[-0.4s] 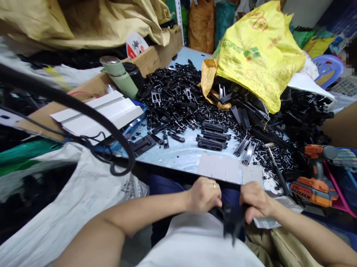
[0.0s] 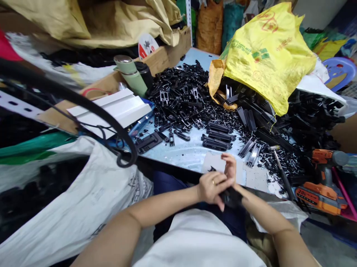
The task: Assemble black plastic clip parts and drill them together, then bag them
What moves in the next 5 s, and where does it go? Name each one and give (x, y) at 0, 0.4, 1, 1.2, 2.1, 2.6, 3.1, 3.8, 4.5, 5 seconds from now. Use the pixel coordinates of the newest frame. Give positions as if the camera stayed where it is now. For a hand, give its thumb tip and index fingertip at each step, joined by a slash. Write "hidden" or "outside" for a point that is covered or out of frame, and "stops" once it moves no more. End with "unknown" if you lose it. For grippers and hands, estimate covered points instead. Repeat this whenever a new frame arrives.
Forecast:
black plastic clip lever: (230, 197) (212, 153) (212, 152) (209, 154) stops
black plastic clip lever: hidden hidden (248, 112) (259, 109) (227, 165) (224, 163) (225, 172) (222, 171) stops
left hand: (223, 207)/(231, 181) (217, 145)/(217, 136) (213, 149)/(217, 144) (216, 169)/(218, 167) (221, 165)/(224, 158) (218, 163)/(222, 156) (217, 172)/(226, 170) (217, 171)/(221, 167) (220, 169)/(222, 166) (220, 170)/(222, 166)
right hand: (227, 167)/(221, 159) (239, 117)/(240, 113) (245, 113)/(250, 113) (252, 112)/(254, 110) (228, 165)/(224, 155) (220, 170)/(220, 155) (283, 133)/(284, 130) (298, 130)/(296, 128) (281, 135)/(281, 133) (294, 123)/(294, 125)

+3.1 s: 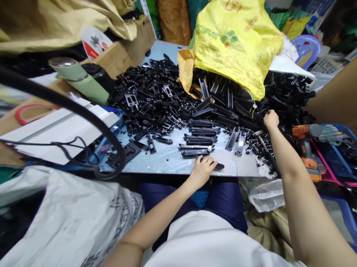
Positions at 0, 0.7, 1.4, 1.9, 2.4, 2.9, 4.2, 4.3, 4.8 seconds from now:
black plastic clip lever: (215, 165) (212, 165) (212, 162) (211, 163) (198, 163) (206, 163) (215, 162) stops
black plastic channel piece: hidden hidden hidden (278, 109) (231, 149) (225, 172) (229, 168) (234, 169) (234, 169)
left hand: (208, 167)/(216, 162) (207, 166)/(211, 161) (210, 164)/(212, 160) (210, 165)/(212, 160) (226, 152)/(227, 144) (215, 165)/(218, 161) (229, 132)/(230, 132) (230, 131)/(232, 132) (197, 153)/(198, 151)
right hand: (266, 115)/(267, 112) (279, 109)/(277, 107) (264, 117)/(264, 116) (274, 103)/(274, 105) (245, 137)/(241, 135) (225, 176)/(230, 173) (231, 170)/(232, 166) (238, 160)/(237, 157) (244, 143)/(243, 141)

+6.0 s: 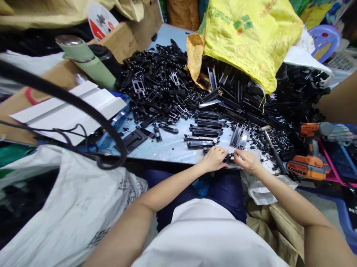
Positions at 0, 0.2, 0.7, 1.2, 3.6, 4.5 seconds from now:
orange cordless drill: (312, 148) (312, 148) hidden hidden (218, 85) (203, 95)
black plastic channel piece: (237, 164) (237, 162) (236, 159) (235, 156) hidden hidden
left hand: (227, 165)/(228, 152) (228, 165)/(227, 152) (231, 162)/(227, 151) (227, 159)/(220, 148) (230, 128)/(221, 117) (228, 136)/(218, 123)
right hand: (234, 155)/(231, 157) (235, 158)/(230, 157) (232, 159)/(229, 149) (234, 158)/(239, 155) (217, 104)/(220, 102) (206, 115)/(206, 110)

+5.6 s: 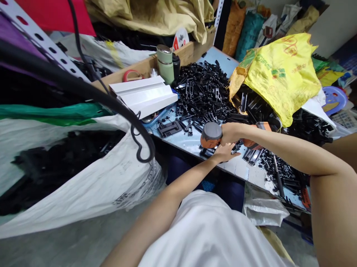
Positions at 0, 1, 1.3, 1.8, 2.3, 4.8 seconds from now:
orange cordless drill: (231, 136) (285, 128) (291, 134) (282, 137) (277, 143) (326, 188)
left hand: (240, 153)/(235, 144) (234, 140)/(234, 133) (233, 140)/(234, 133) (232, 139)/(235, 133) (229, 148)/(233, 142) (210, 151)/(210, 150)
right hand: (221, 145)/(222, 142) (256, 135)/(262, 136) (260, 140)/(265, 141) (256, 144)/(258, 144) (253, 149)/(254, 147) (311, 172)/(318, 176)

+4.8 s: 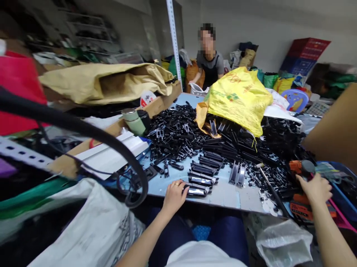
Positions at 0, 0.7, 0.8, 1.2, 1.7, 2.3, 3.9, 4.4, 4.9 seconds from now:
orange cordless drill: (307, 189) (285, 181) stops
bunch of assembled black clips: (204, 174) (203, 178) (203, 178) (202, 175) (203, 178) (197, 188) (25, 223) (32, 254) hidden
left hand: (187, 187)/(188, 185) (188, 185)/(188, 186) (188, 185)/(188, 186) (184, 186)/(185, 183) (189, 193)/(194, 196) (193, 190)/(185, 190) (51, 185)/(64, 181) (10, 222)/(2, 224) outside
right hand: (299, 171)/(309, 173) (209, 157)/(208, 157) (211, 156)/(209, 156) (212, 156)/(208, 154) (197, 164)/(202, 156) (190, 184)/(197, 172) unknown

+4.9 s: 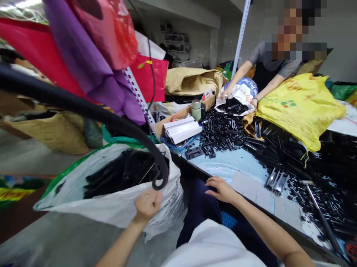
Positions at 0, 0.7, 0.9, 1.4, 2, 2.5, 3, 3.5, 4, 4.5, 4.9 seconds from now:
black slotted clip part: hidden hidden hidden (246, 178) (234, 181) (234, 185) (249, 196) (267, 205) (266, 211) (257, 197) (238, 189)
black plastic channel piece: hidden hidden hidden (257, 125) (256, 171) (251, 175) stops
left hand: (161, 189)/(163, 195) (225, 128)/(223, 126) (225, 125)/(223, 124) (242, 176)/(244, 177) (232, 182)/(231, 179) (233, 186)/(234, 186) (245, 193)/(241, 185) (268, 208)/(261, 197) (262, 210)/(256, 200) (256, 196)/(250, 191) (236, 187)/(234, 187)
right hand: (205, 192)/(202, 187) (259, 201)/(255, 200) (262, 186)/(260, 185) (254, 125)/(257, 125) (254, 171)/(255, 164) (237, 188)/(234, 185) (273, 200)/(267, 201) (271, 210)/(269, 203) (280, 212)/(277, 215) outside (356, 215)/outside

